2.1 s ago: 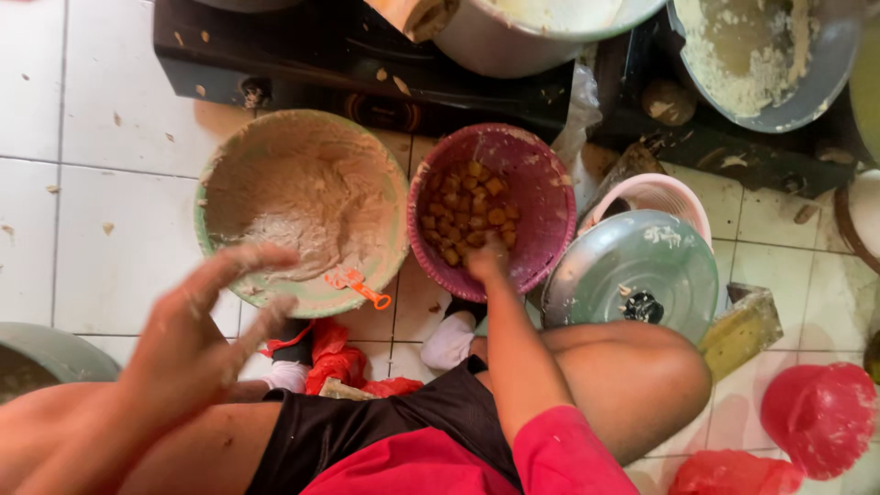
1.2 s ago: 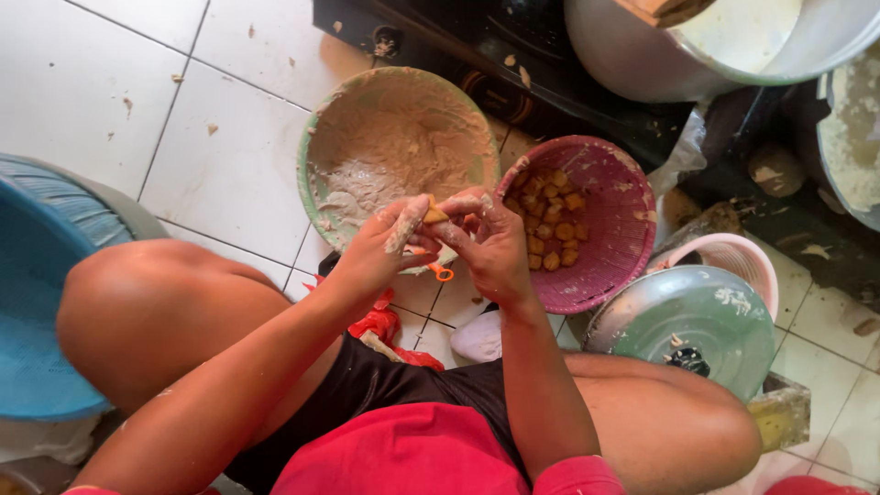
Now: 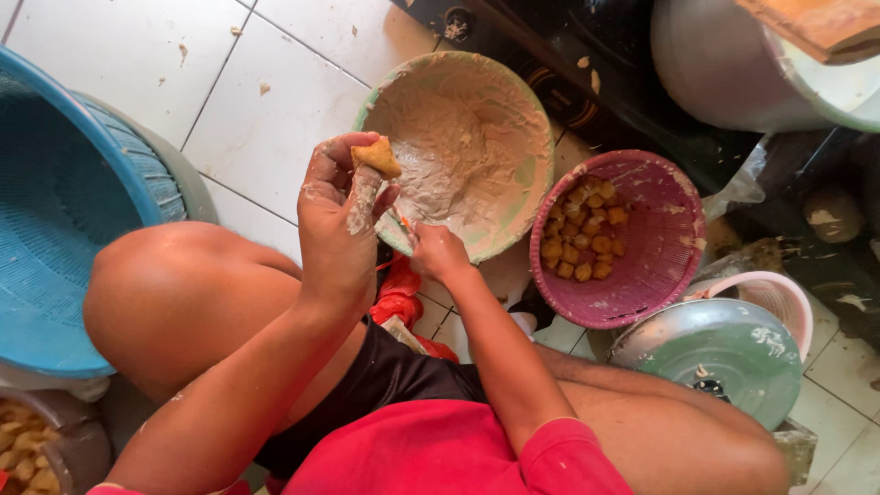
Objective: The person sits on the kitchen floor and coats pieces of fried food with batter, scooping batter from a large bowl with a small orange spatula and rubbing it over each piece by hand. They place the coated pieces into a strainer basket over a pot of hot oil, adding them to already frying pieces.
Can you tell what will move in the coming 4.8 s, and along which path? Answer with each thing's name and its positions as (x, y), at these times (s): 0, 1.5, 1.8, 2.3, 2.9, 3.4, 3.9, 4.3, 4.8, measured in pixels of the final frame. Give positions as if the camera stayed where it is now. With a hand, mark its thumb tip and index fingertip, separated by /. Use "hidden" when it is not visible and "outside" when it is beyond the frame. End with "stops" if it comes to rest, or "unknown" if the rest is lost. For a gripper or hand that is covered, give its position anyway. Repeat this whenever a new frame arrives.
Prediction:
small orange spatula: (408, 227) (564, 198) (556, 202) (514, 213) (562, 235) (469, 221) (463, 239) (501, 247) (501, 247)
fried tofu piece: (377, 157) (500, 238) (487, 202) (486, 168) (492, 179) (463, 118) outside hidden hidden
left hand: (373, 159)/(371, 143) (488, 232)/(500, 218) (475, 204)/(480, 205) (466, 179)/(475, 167) (497, 210)/(492, 166) (479, 123)/(467, 120) outside (450, 107)/(463, 110) (443, 228)/(463, 230)
right hand: (413, 240)/(416, 236) (513, 237)/(518, 229) (522, 230)/(513, 230) (525, 239)/(513, 227) (546, 241)/(557, 231) (472, 247)/(482, 232) (453, 270)/(464, 246) (566, 214)/(570, 211) (542, 247)/(550, 252)

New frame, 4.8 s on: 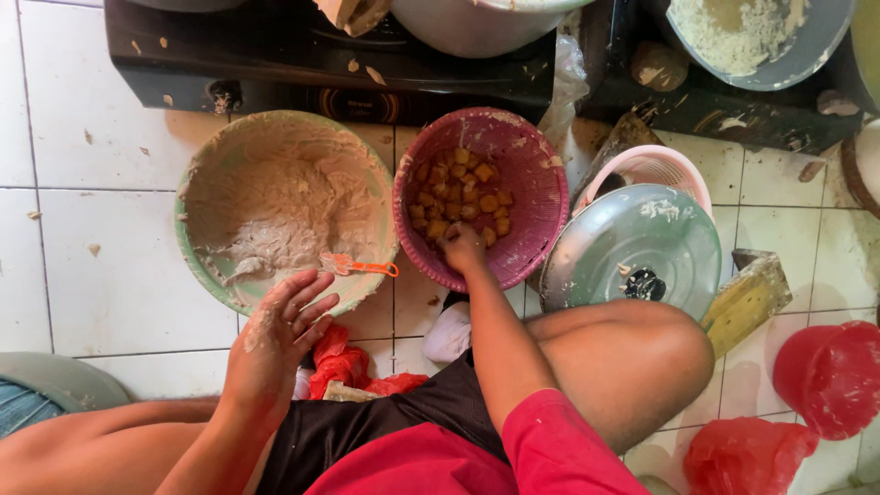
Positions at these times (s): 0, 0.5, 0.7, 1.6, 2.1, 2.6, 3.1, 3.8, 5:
small orange spatula: (355, 265) (355, 265) (355, 265) (322, 266) (310, 297) (295, 251) (332, 213) (315, 221) (272, 274)
fried tofu piece: (451, 234) (378, 235) (315, 262) (138, 312) (154, 308) (233, 284) (314, 273) (270, 238) (197, 253)
left hand: (275, 290)/(311, 275) (332, 278)/(339, 251) (305, 264)/(320, 252) (151, 302)/(131, 296) (168, 301)/(149, 291) (244, 278)/(232, 260) (322, 282)/(305, 258) (257, 246)/(267, 237) (235, 260)/(157, 212)
right hand: (432, 233)/(442, 232) (394, 246)/(394, 240) (356, 266)/(356, 256) (354, 259)/(357, 258) (336, 301)/(343, 298) (324, 277)/(323, 277) (328, 264)/(341, 255) (351, 242)/(342, 267) (342, 261)/(343, 252)

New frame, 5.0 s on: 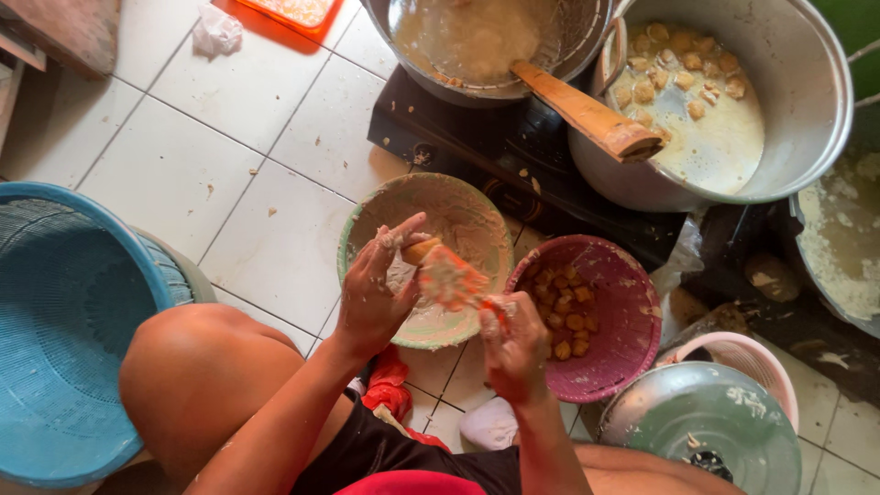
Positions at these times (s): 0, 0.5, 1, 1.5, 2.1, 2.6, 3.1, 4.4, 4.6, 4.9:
small orange spatula: (465, 287) (450, 295) (442, 325) (455, 332) (455, 332) (455, 332) (445, 324) (496, 263) (513, 260) (502, 267)
fried tofu piece: (421, 252) (414, 245) (494, 51) hidden hidden hidden hidden hidden hidden hidden
fried tofu piece: hidden hidden hidden hidden hidden (450, 284) (399, 263) (446, 292) (459, 294) (444, 274)
left hand: (427, 268)/(417, 216) (422, 246)/(408, 225) (474, 86)/(463, 63) (425, 287)/(434, 265) (432, 292)/(440, 276) (437, 281)/(455, 286) (404, 265)/(393, 261) (451, 295)/(447, 284) (456, 294)/(463, 286) (440, 268)/(444, 272)
right hand: (486, 306)/(484, 301) (454, 313)/(461, 313) (436, 353)/(448, 334) (577, 306)/(580, 308) (571, 338)/(570, 333) (453, 304)/(467, 297) (462, 347)/(463, 320) (460, 294)/(472, 293) (482, 293)/(488, 291) (482, 296)/(474, 300)

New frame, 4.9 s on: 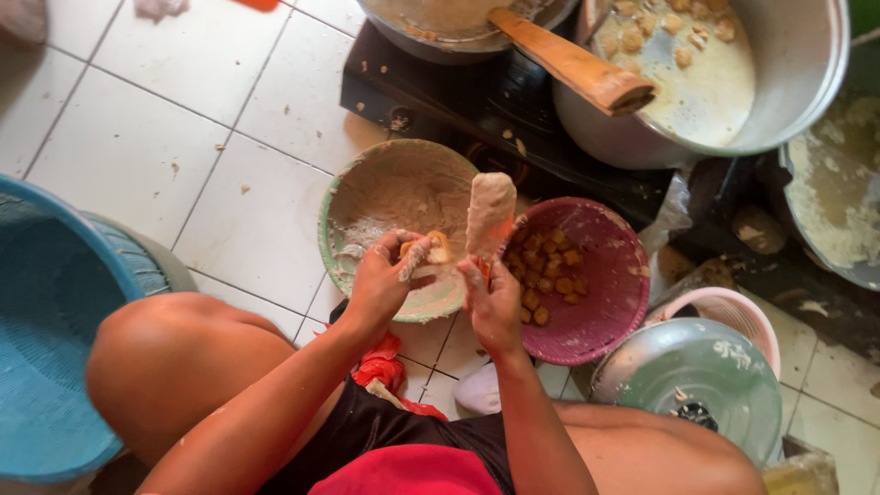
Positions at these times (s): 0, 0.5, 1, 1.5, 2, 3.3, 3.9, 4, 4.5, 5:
small orange spatula: (488, 237) (454, 244) (475, 254) (452, 237) (424, 292) (434, 303) (434, 303) (434, 303) (426, 286) (404, 309)
fried tofu piece: (429, 246) (429, 225) (429, 229) (418, 220) (428, 78) hidden hidden hidden hidden hidden
fried tofu piece: hidden hidden hidden hidden hidden hidden (434, 264) (417, 264) (399, 253) (385, 236)
left hand: (425, 240)/(429, 244) (416, 241)/(409, 194) (428, 248)/(410, 177) (422, 232)/(397, 170) (428, 94)/(392, 78) (433, 303)/(435, 269) (430, 265)/(430, 251) (418, 264)/(420, 246) (404, 259)/(400, 240) (387, 239)/(385, 222)
right hand: (469, 267)/(461, 271) (469, 271)/(458, 267) (488, 272)/(495, 264) (467, 272)/(455, 272) (429, 318)/(435, 307) (553, 287)/(562, 283) (466, 265)/(464, 253) (449, 276)/(445, 269) (439, 296)/(438, 293) (408, 307)/(398, 307)

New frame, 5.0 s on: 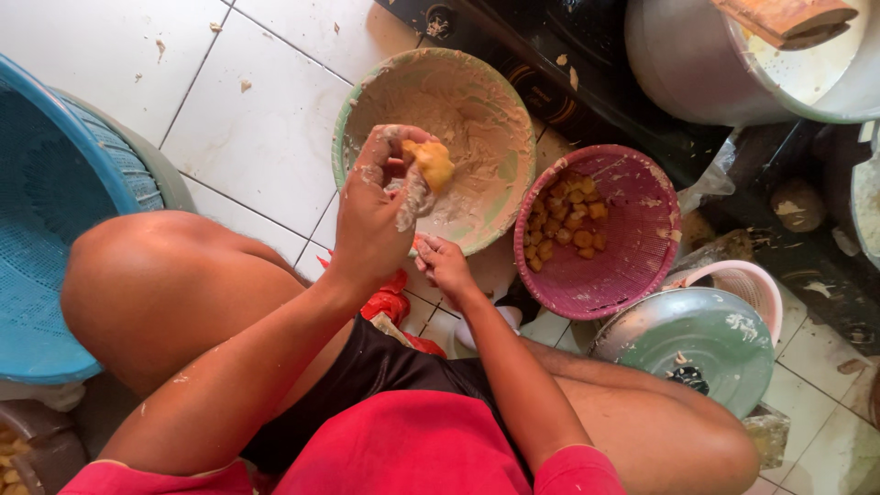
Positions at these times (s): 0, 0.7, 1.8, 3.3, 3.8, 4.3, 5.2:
small orange spatula: (417, 243) (536, 170) (525, 189) (451, 230) (476, 239) (476, 239) (447, 231)
fried tofu piece: (430, 164) (474, 214) (489, 147) outside hidden hidden hidden
left hand: (429, 167)/(428, 146) (474, 214)/(475, 201) (467, 171)/(478, 123) outside (439, 223)/(432, 161) (434, 207)/(433, 180) (423, 150)/(441, 141)
right hand: (420, 242)/(408, 240) (490, 212)/(499, 211) (534, 217)/(532, 206) (458, 244)/(472, 229) (578, 250)/(583, 242) (562, 244)/(574, 233) (461, 270)/(469, 238)

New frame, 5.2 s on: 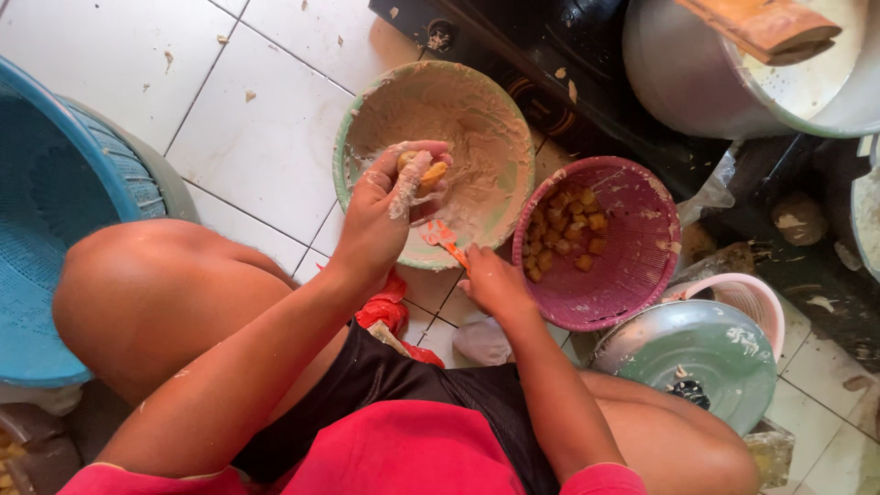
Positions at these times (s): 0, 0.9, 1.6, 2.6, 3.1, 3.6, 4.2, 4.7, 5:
small orange spatula: (447, 242) (400, 236) (523, 191) (491, 198) (520, 212) (495, 205) (440, 235) (451, 246) (451, 246)
fried tofu piece: (425, 170) (386, 155) (473, 226) (477, 162) (472, 166) (464, 165) hidden hidden hidden
left hand: (421, 161)/(439, 153) (383, 158)/(385, 134) (465, 225)/(468, 218) (465, 201)/(468, 134) (477, 187)/(484, 159) (465, 185)/(476, 146) outside (465, 188)/(466, 137) (460, 234)/(463, 190)
right hand: (461, 281)/(469, 249) (411, 245)/(397, 232) (478, 230)/(486, 227) (501, 228)/(494, 219) (517, 236)/(523, 225) (501, 236)/(491, 228) (432, 259)/(444, 237) (564, 221)/(576, 216) (511, 253)/(532, 238)

